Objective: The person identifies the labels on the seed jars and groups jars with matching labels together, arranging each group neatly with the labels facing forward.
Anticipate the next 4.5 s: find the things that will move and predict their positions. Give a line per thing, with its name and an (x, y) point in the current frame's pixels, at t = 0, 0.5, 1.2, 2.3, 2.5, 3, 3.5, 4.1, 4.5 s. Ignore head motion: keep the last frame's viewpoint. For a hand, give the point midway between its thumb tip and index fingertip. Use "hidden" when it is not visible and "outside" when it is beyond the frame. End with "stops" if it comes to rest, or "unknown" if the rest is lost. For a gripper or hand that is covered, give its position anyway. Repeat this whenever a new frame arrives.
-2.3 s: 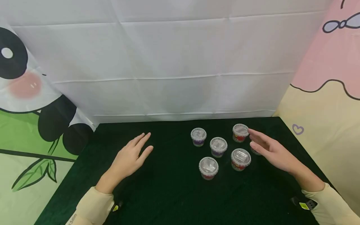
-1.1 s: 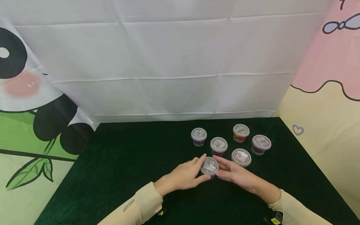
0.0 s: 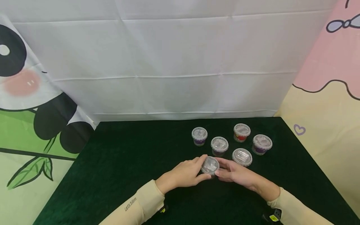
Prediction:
seed jar with red label: (210, 167) (210, 168) (203, 152) (191, 141) (191, 141) (193, 140) (194, 138) (192, 135) (191, 137)
left hand: (204, 164) (203, 164) (194, 145) (184, 129) (183, 130) (184, 128) (184, 129) (181, 125) (180, 127)
right hand: (209, 163) (209, 163) (204, 144) (192, 133) (192, 133) (191, 133) (191, 132) stops

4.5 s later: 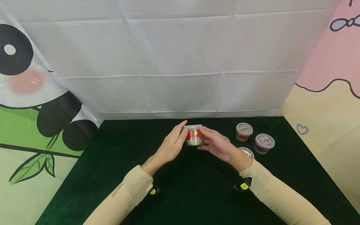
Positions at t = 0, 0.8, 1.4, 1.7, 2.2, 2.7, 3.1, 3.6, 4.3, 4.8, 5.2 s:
seed jar with red label: (193, 135) (190, 135) (177, 128) (167, 125) (154, 126) (154, 125) (151, 127) (151, 129) stops
left hand: (182, 125) (180, 125) (169, 118) (158, 116) (144, 120) (144, 120) (141, 122) (141, 124) (141, 125) (140, 124) (144, 120)
right hand: (192, 129) (190, 129) (178, 123) (168, 120) (155, 122) (155, 122) (153, 124) (152, 127) (152, 129) (152, 130) (154, 128)

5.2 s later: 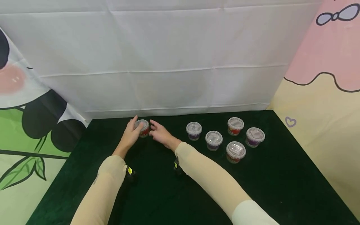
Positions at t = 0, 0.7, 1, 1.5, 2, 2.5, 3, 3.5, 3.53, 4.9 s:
seed jar with purple label: (193, 131) (193, 131) (193, 131) (197, 132) (197, 132) (196, 131) (193, 130) (190, 125) (190, 125) (186, 134)
left hand: (135, 118) (164, 115) (177, 121) (186, 130) (185, 130) (184, 129) (181, 127) (177, 122) (177, 122) (171, 124)
right hand: (145, 126) (170, 117) (185, 119) (192, 127) (192, 128) (190, 127) (187, 126) (186, 120) (186, 119) (184, 126)

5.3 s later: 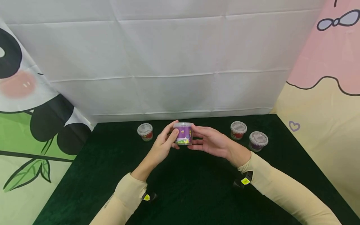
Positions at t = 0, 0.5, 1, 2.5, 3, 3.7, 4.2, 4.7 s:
left hand: (173, 125) (173, 126) (174, 125) (172, 124) (172, 124) (170, 124) (168, 124) (166, 124)

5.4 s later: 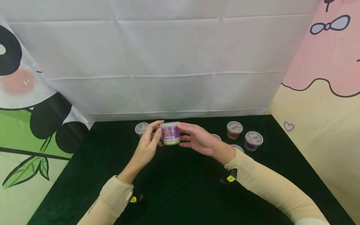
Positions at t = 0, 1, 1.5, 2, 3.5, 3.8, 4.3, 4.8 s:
seed jar with purple label: (170, 133) (150, 139) (143, 149) (138, 154) (137, 158) stops
left hand: (157, 126) (138, 133) (130, 144) (126, 148) (128, 151) (128, 151) (129, 148) (142, 137)
right hand: (172, 126) (152, 132) (143, 144) (138, 150) (136, 152) (136, 152) (137, 151) (153, 143)

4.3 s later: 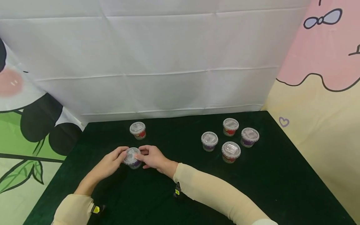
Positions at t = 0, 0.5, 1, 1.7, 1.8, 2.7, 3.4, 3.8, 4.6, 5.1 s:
seed jar with purple label: (209, 141) (209, 141) (209, 141) (209, 141) (209, 141) (210, 141) (210, 142) (210, 141) (201, 134) (191, 133)
left hand: (123, 149) (137, 137) (174, 134) (197, 134) (198, 134) (201, 138) (201, 138) (202, 138) (194, 132) (184, 129)
right hand: (133, 151) (148, 143) (191, 123) (205, 134) (205, 136) (206, 139) (206, 139) (206, 139) (199, 133) (191, 128)

